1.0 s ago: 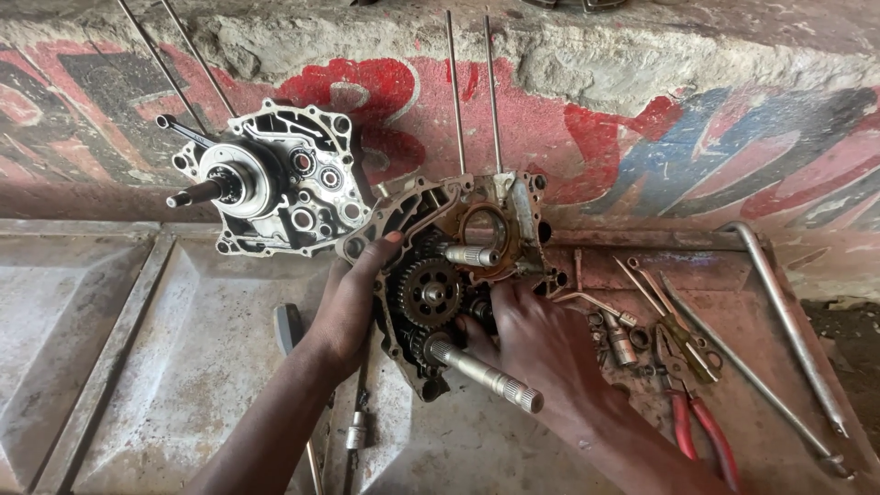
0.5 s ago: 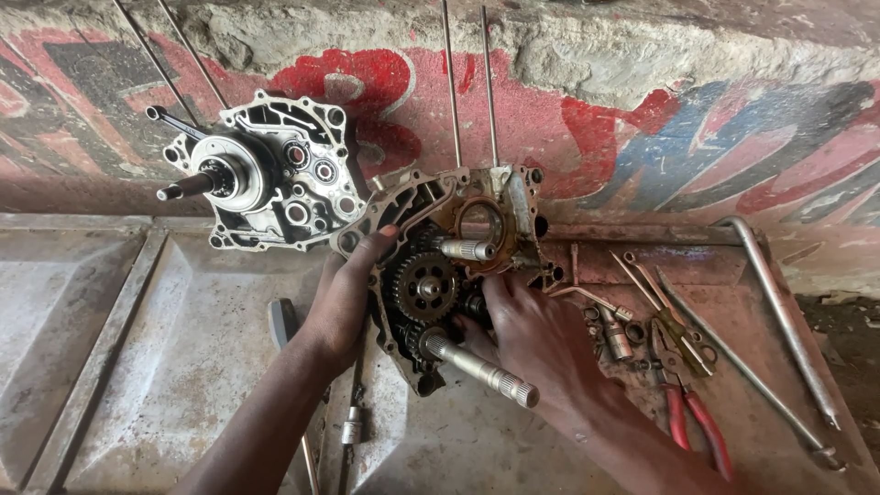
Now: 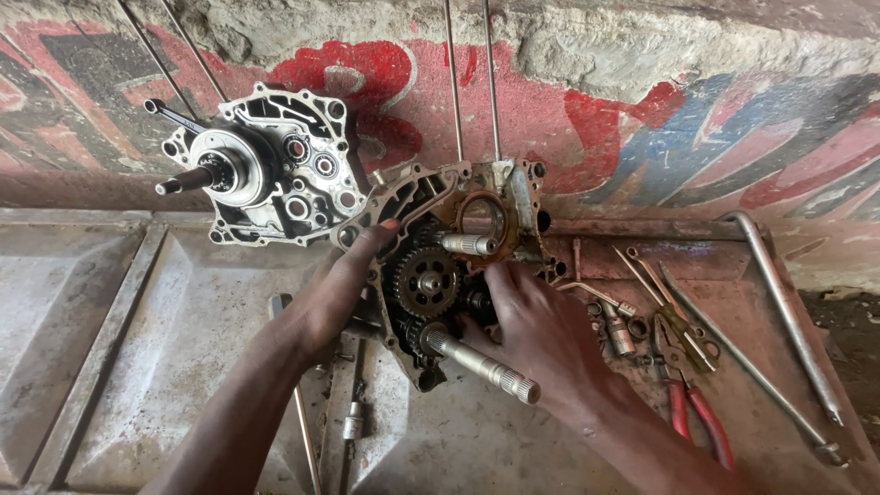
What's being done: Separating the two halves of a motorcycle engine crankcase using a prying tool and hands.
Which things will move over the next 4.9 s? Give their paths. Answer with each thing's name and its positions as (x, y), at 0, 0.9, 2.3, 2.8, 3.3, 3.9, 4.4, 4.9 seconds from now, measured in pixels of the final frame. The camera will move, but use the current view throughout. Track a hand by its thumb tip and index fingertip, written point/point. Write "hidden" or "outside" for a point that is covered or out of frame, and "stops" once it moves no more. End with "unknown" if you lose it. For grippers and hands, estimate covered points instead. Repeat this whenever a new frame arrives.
left hand: (388, 218)/(390, 235) (430, 220)/(394, 250) (434, 219)/(410, 225) (439, 219)/(413, 229) (446, 227)/(416, 235) (414, 232)/(432, 236) (412, 232)/(425, 223) (413, 231)/(428, 225)
right hand: (456, 313)/(489, 273) (467, 316)/(497, 294) (464, 313)/(505, 311) (461, 316)/(495, 298) (465, 312)/(498, 300) (461, 312)/(498, 289) (478, 331)/(484, 282) (466, 316)/(495, 294)

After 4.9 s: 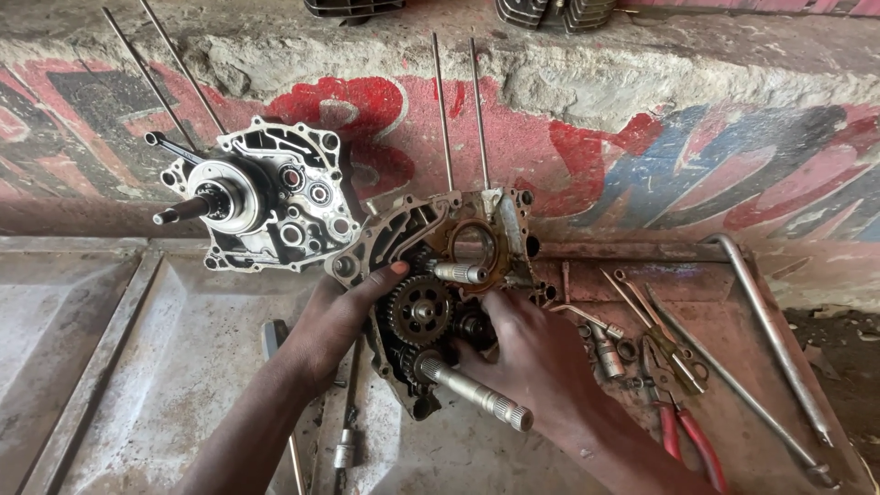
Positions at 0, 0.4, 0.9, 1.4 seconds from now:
right hand: (456, 342)/(485, 319) (454, 342)/(489, 318) (452, 340)/(481, 302) (446, 338)/(483, 297)

